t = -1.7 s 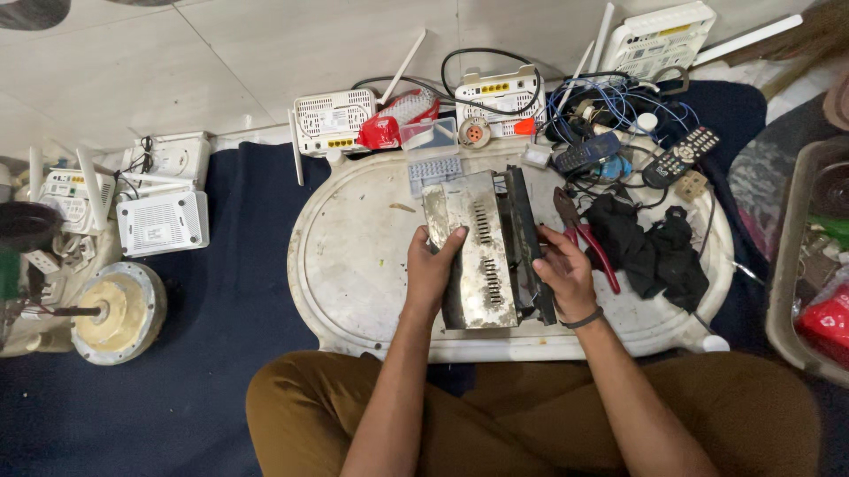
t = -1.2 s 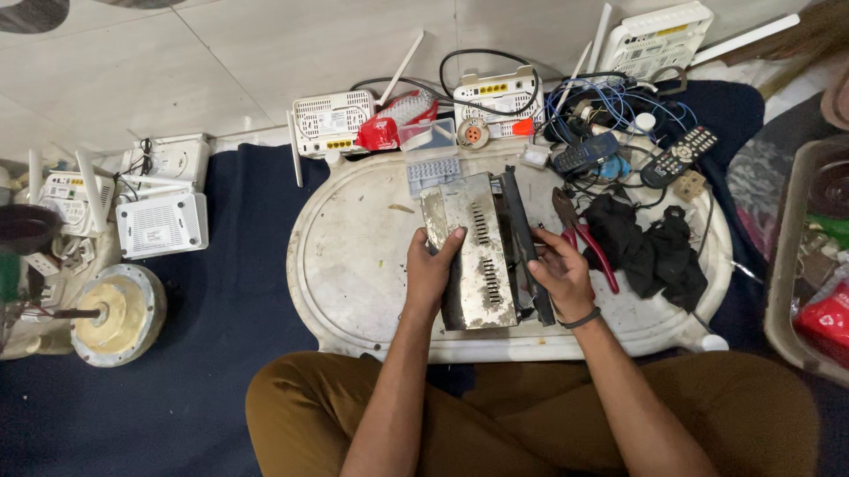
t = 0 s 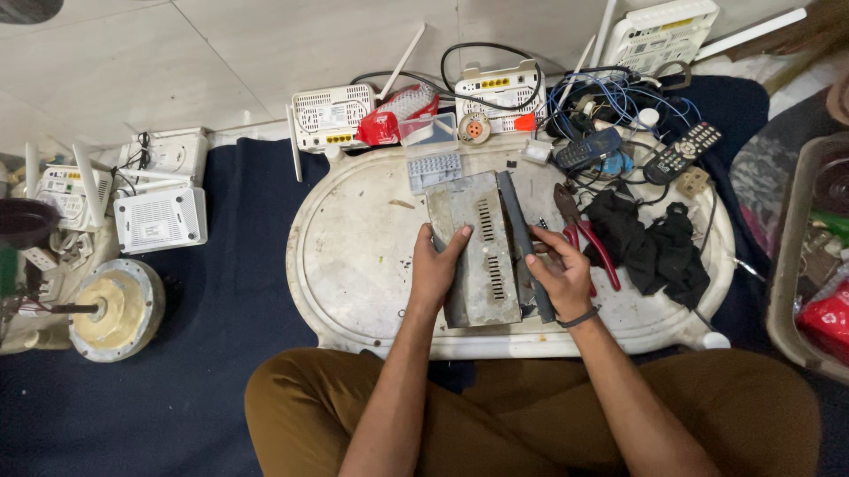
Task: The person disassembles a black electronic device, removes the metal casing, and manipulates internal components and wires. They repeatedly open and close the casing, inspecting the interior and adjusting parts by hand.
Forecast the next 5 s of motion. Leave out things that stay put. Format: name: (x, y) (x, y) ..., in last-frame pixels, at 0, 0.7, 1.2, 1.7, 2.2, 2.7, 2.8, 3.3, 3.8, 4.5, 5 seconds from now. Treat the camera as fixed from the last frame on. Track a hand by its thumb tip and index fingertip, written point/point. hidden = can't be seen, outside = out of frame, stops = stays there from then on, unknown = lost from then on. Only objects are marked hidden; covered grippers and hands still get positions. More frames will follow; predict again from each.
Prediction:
device chassis with circuit board: (512, 258) (514, 263) (516, 263) (527, 264) (530, 268) (526, 253) (530, 254) hidden hidden hidden hidden
left hand: (467, 230)/(455, 230) (469, 230)/(452, 229) (470, 232)/(453, 230) (475, 239)/(453, 224) (480, 243)/(464, 224) (474, 240)/(470, 227) (476, 241)/(467, 223) (478, 242)/(463, 221) (476, 238)/(465, 225) (472, 235)/(462, 223) (469, 235)/(463, 218)
right hand: (528, 258)/(533, 230) (529, 256)/(534, 229) (525, 258)/(531, 231) (536, 248)/(538, 226) (531, 251)/(534, 226) (527, 252)/(533, 225) (527, 250)/(534, 224) (522, 251)/(529, 224) (526, 246)/(525, 227) (534, 237)/(522, 228) (530, 238)/(519, 229)

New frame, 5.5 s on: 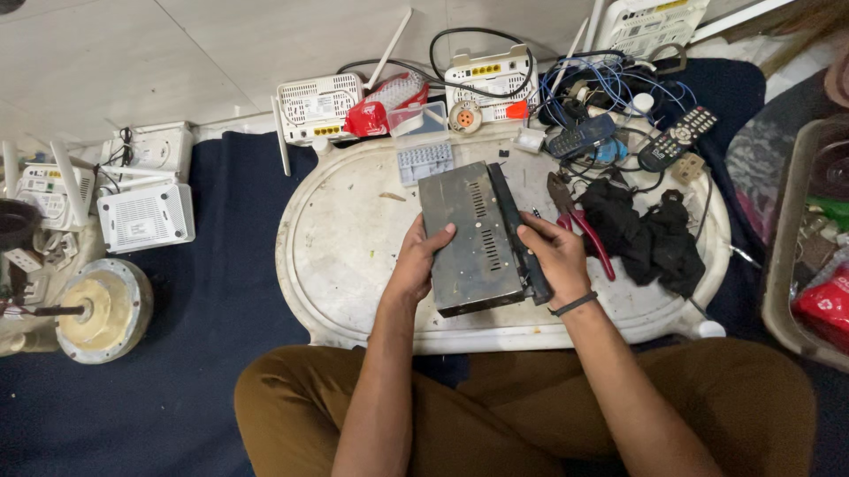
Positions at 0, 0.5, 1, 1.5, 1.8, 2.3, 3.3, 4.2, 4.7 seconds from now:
vented metal cover: (471, 238) (454, 229) (450, 244) (403, 235) (404, 237) (403, 237) (403, 236) (414, 246) (404, 253)
black plastic front panel: (520, 233) (538, 221) (536, 218) (526, 230) (511, 241) stops
left hand: (452, 227)/(449, 207) (434, 224)/(433, 198) (414, 234)/(441, 216) (367, 236)/(388, 208) (371, 233)/(391, 207) (376, 233)/(412, 202) (379, 232)/(412, 201) (385, 227)/(402, 217) (379, 236)/(351, 224)
right hand: (522, 231)/(519, 217) (547, 222)/(539, 210) (548, 222)/(539, 208) (532, 233)/(532, 217) (510, 245)/(517, 227) (511, 241)/(521, 223) (519, 243)/(524, 225) (514, 243)/(524, 233) (519, 244)/(528, 237)

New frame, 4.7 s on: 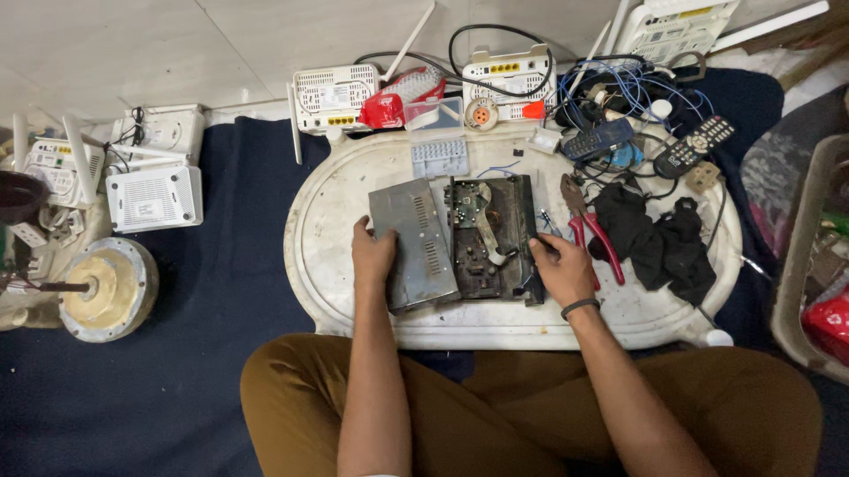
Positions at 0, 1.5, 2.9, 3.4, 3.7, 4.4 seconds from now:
left hand: (391, 228)/(363, 215) (507, 273)/(514, 266) (501, 307)/(500, 288) (502, 304)/(509, 265) (504, 303)/(514, 266) (483, 189)/(483, 180)
right hand: (532, 243)/(540, 236) (529, 244)/(537, 238) (522, 240)/(532, 216) stops

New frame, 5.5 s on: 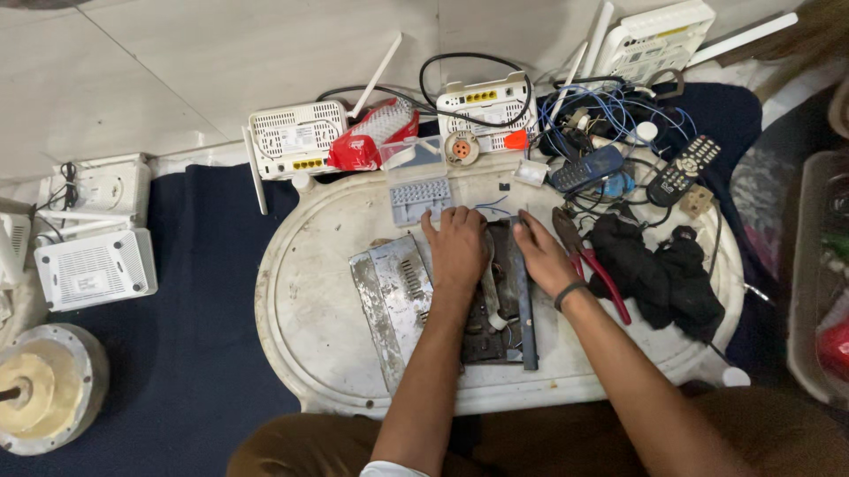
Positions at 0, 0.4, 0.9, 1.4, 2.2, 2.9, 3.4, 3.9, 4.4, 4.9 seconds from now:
right hand: (516, 228)/(520, 212) (512, 228)/(508, 223) (501, 232)/(505, 224) (513, 234)/(510, 227) (522, 234)/(515, 231) (520, 230)/(517, 225) (518, 233)/(516, 222) (518, 230)/(521, 219) (516, 228)/(508, 229) (520, 230)/(513, 225)

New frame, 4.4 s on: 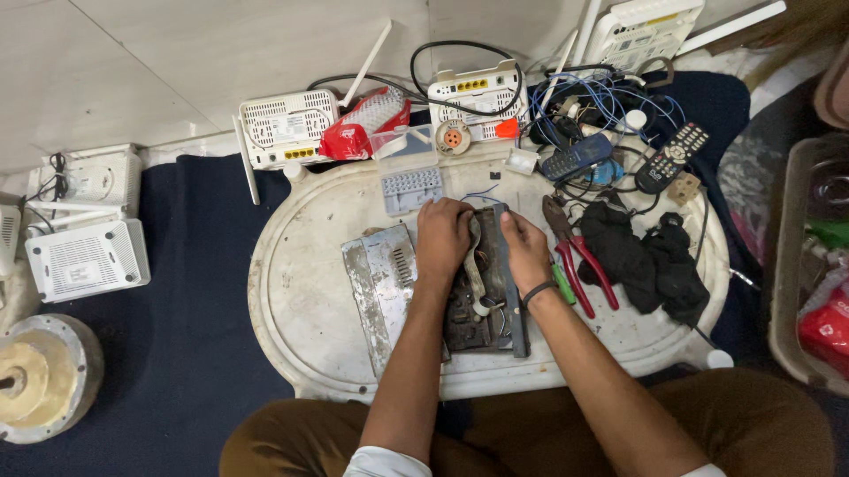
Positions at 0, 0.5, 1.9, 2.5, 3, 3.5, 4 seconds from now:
black plastic front panel: (512, 281) (514, 281) (517, 277) (540, 263) (568, 264) (549, 270) (549, 273)
device chassis with circuit board: (476, 282) (478, 281) (480, 279) (503, 262) (525, 264) (510, 260) (512, 261)
left hand: (467, 213)/(469, 211) (470, 212)/(470, 210) (470, 208)/(472, 205) (510, 197)/(510, 189) (562, 278)/(550, 229) (543, 286)/(535, 242) (546, 295)/(534, 249)
right hand: (505, 217)/(497, 218) (509, 218)/(502, 215) (516, 211)/(494, 218) (548, 215)/(540, 201) (566, 289)/(574, 231) (543, 299)/(556, 239) (543, 302)/(546, 241)

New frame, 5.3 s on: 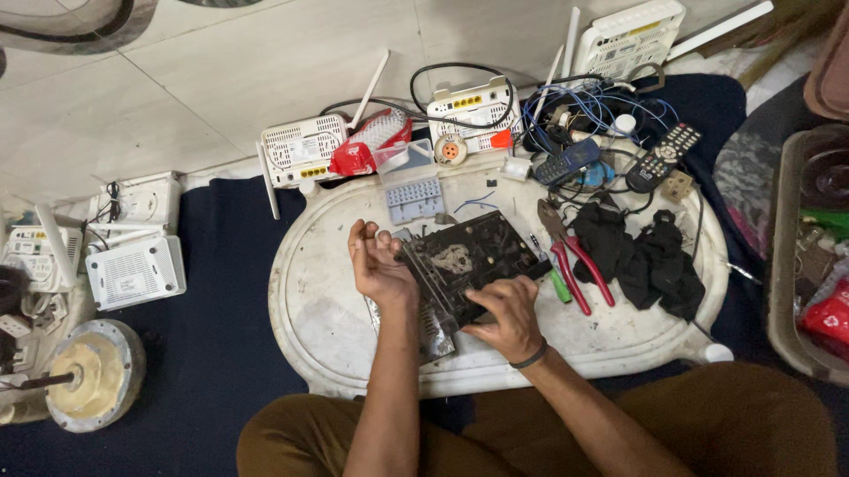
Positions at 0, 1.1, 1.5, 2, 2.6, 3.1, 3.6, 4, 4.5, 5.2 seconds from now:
black plastic front panel: (520, 280) (521, 273) (529, 267) (537, 268) (539, 267) (542, 265) (546, 265) (544, 266) (543, 268) (567, 251)
device chassis with circuit board: (470, 264) (473, 257) (480, 242) (481, 258) (492, 256) (499, 257) (503, 258) (501, 258) (498, 259) (467, 267)
left hand: (356, 242)/(358, 221) (408, 248)/(384, 209) (469, 261)/(443, 208) (467, 242)/(432, 203) (479, 241)/(443, 205) (489, 243)/(452, 206) (494, 244)/(458, 205) (492, 242)/(455, 206) (484, 240)/(448, 204) (455, 236)/(423, 214)
right hand: (459, 331)/(471, 292) (464, 317)/(484, 290) (509, 283)/(542, 252) (551, 244)/(543, 231) (558, 238)/(545, 224) (559, 236)/(553, 224) (563, 231)/(556, 221) (564, 226)/(551, 224) (563, 223)/(542, 224) (626, 219)/(588, 181)

